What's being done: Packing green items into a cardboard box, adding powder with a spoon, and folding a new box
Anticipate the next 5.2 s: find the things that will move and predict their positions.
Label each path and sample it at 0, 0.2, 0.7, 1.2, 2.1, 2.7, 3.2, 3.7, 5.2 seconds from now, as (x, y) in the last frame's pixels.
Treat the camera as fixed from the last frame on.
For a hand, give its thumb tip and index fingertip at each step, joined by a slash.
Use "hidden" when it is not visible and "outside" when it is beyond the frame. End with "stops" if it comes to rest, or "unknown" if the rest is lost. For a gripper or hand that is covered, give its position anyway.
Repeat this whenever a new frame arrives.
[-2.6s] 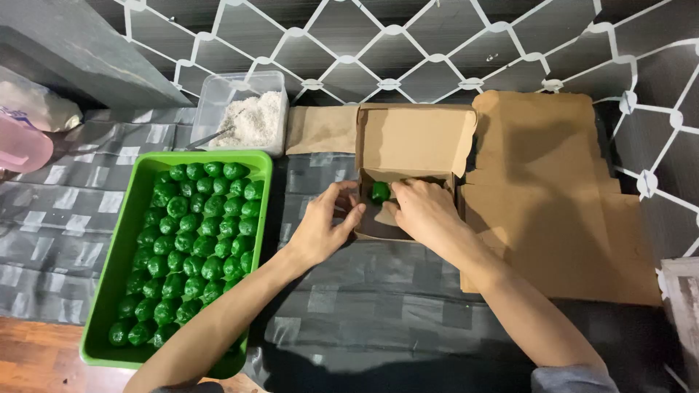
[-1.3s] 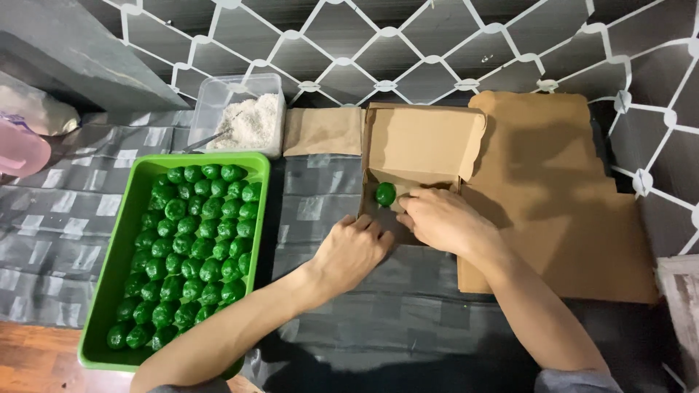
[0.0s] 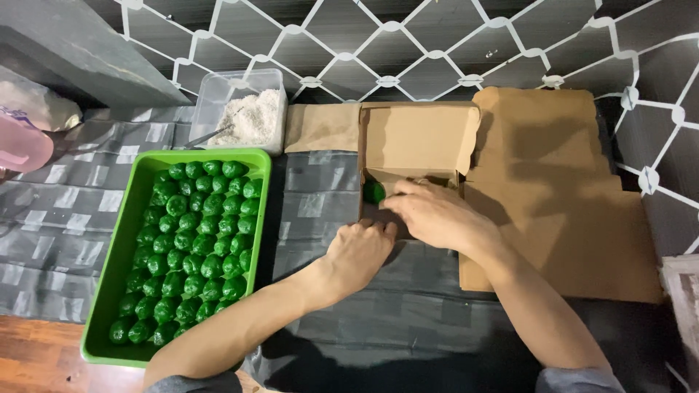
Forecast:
green ball: (233, 169) (233, 169) (233, 169) (287, 177) (388, 191) stops
green ball: (213, 168) (213, 168) (213, 168) (213, 168) (213, 168) (213, 168) (213, 168) hidden (419, 189)
left hand: (371, 241)/(386, 237) (377, 238)/(388, 237) (344, 208)/(335, 205) (246, 171)/(222, 173) (384, 220)/(384, 192) (373, 220)/(363, 184) (374, 219)/(365, 188) (264, 155)/(241, 147) (371, 218)/(372, 192)
right hand: (400, 209)/(391, 213) (399, 217)/(385, 214) (422, 191)/(405, 180) (479, 190)/(460, 145) (373, 202)/(364, 176) (402, 195)/(403, 188) (401, 200)/(410, 196) (418, 180)/(424, 166) (426, 209)/(408, 190)

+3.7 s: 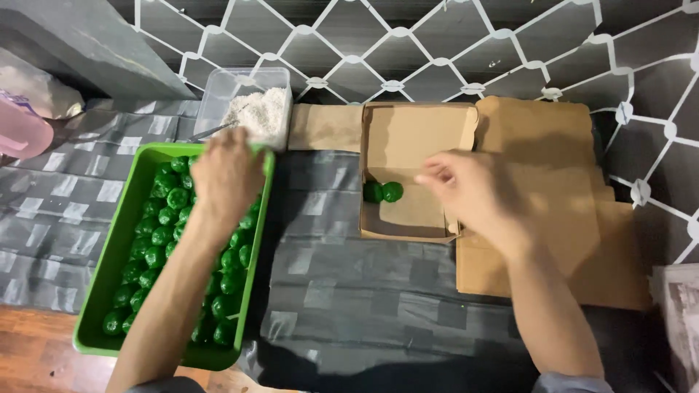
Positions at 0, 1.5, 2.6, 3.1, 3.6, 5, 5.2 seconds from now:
green ball: (241, 181) (241, 181) hidden (259, 159) (352, 193) (230, 166) (230, 166)
green ball: (200, 163) (200, 163) (200, 163) (200, 163) (200, 163) (183, 163) (206, 160)
left hand: (268, 152)/(245, 143) (373, 217)/(374, 191) (211, 184)/(226, 171) (266, 172)/(261, 153) (353, 207)/(359, 173) (181, 177)/(173, 165) (208, 172)/(204, 146)
right hand: (422, 181)/(428, 167) (427, 210)/(410, 191) (433, 185)/(428, 169) (451, 193)/(441, 173) (452, 209)/(441, 187) (454, 210)/(443, 178) (452, 211)/(440, 180)

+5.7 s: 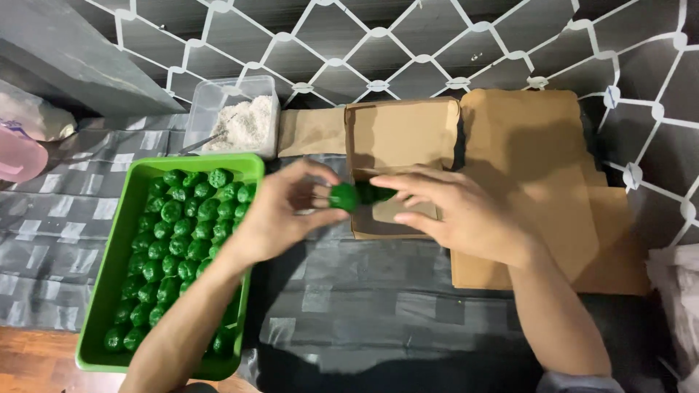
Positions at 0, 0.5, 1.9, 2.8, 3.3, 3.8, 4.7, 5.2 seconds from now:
green ball: (344, 198) (426, 186) hidden (419, 189) stops
left hand: (345, 221)/(339, 187) (407, 221)/(401, 201) (401, 219)/(393, 206) (358, 193)/(377, 182) (364, 208)/(375, 209) (404, 235)/(396, 217) (227, 192)/(231, 175) (244, 203)/(247, 188)
right hand: (398, 223)/(372, 182) (434, 198)/(426, 181) (426, 192)/(427, 192) (446, 174)/(432, 179) (415, 192)/(414, 197) (420, 152)/(419, 137) (498, 150)/(520, 80) (507, 157)/(523, 93)

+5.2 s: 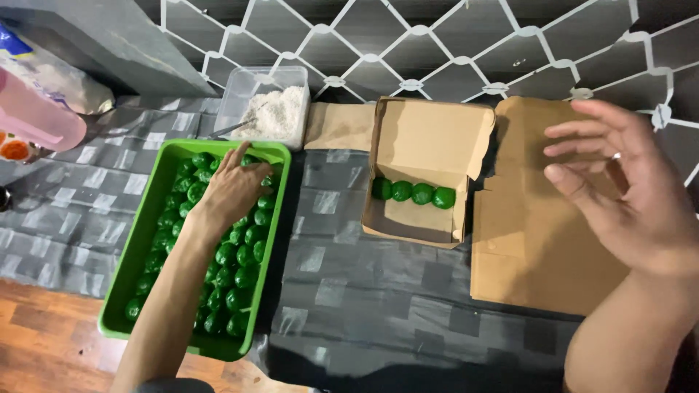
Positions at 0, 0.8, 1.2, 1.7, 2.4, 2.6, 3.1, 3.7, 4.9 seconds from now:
green ball: (266, 180) (400, 191) (393, 213) (390, 213) (383, 208) stops
green ball: (259, 176) (259, 176) (259, 176) (259, 176) (259, 176) (276, 181) (324, 193) (397, 211) (400, 212)
left hand: (268, 191)/(272, 177) (388, 202)/(388, 174) (374, 203)/(377, 181) (375, 202)/(375, 178) (350, 190)/(360, 181) (282, 169)/(287, 156) (253, 179)/(261, 174) (391, 227)/(393, 197) (361, 205)/(368, 191)
right hand: (550, 171)/(576, 105) (405, 199)/(392, 169) (399, 219)/(393, 191) (406, 216)/(408, 220) (407, 216)/(403, 219) (422, 203)/(410, 187) (453, 206)/(434, 178) (396, 224)/(393, 204) (409, 212)/(417, 223)

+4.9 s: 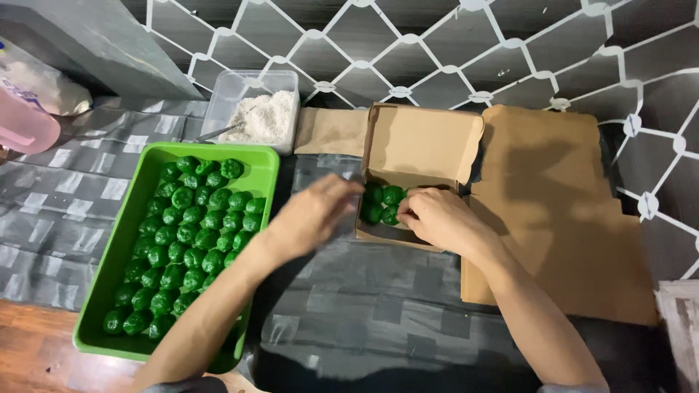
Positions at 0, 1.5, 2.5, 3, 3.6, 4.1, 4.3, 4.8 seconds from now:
green ball: (187, 164) (377, 213) (418, 218) (416, 218) (418, 217) (415, 218) (417, 216) hidden
green ball: (169, 171) (169, 171) (169, 171) (158, 159) (144, 144) (136, 131) (135, 115) (388, 199)
left hand: (353, 208)/(360, 194) (372, 235)/(361, 201) (162, 162)/(165, 151) (172, 178)/(175, 157) (146, 150)/(132, 134) (142, 131)/(120, 124) (143, 116)/(116, 107) (384, 213)/(397, 187)
right hand: (400, 215)/(408, 225) (390, 243)/(369, 202) (419, 228)/(419, 214) (429, 223)/(414, 215) (426, 222)/(412, 217) (419, 225)/(405, 224) (415, 225)/(406, 217) (410, 214)/(397, 183)

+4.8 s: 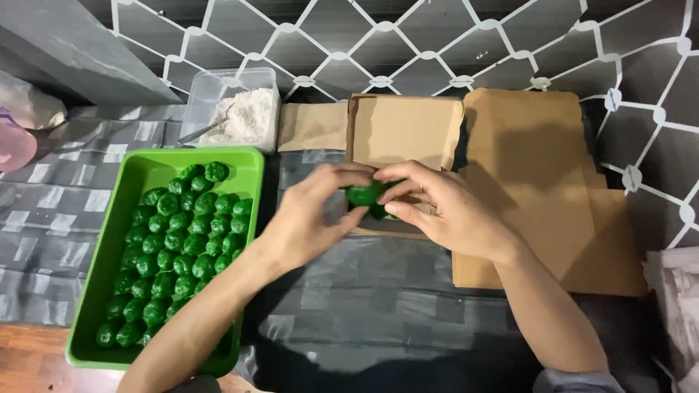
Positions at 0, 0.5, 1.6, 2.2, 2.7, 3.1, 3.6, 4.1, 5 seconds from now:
green ball: (365, 193) (406, 202) (422, 208) stops
left hand: (363, 208)/(373, 180) (403, 215)/(413, 190) (419, 222)/(417, 192) (439, 232)/(420, 216) (435, 256)/(420, 224) (430, 263)/(422, 226) (422, 272)/(424, 227) (427, 268)/(421, 226) (206, 134)/(202, 123)
right hand: (390, 206)/(374, 176) (424, 181)/(417, 163) (423, 150)/(431, 126) (415, 157)/(434, 163) (405, 153)/(436, 151) (410, 157)/(427, 159) (420, 176)/(419, 148) (416, 167)/(416, 149) (413, 171)/(413, 164)

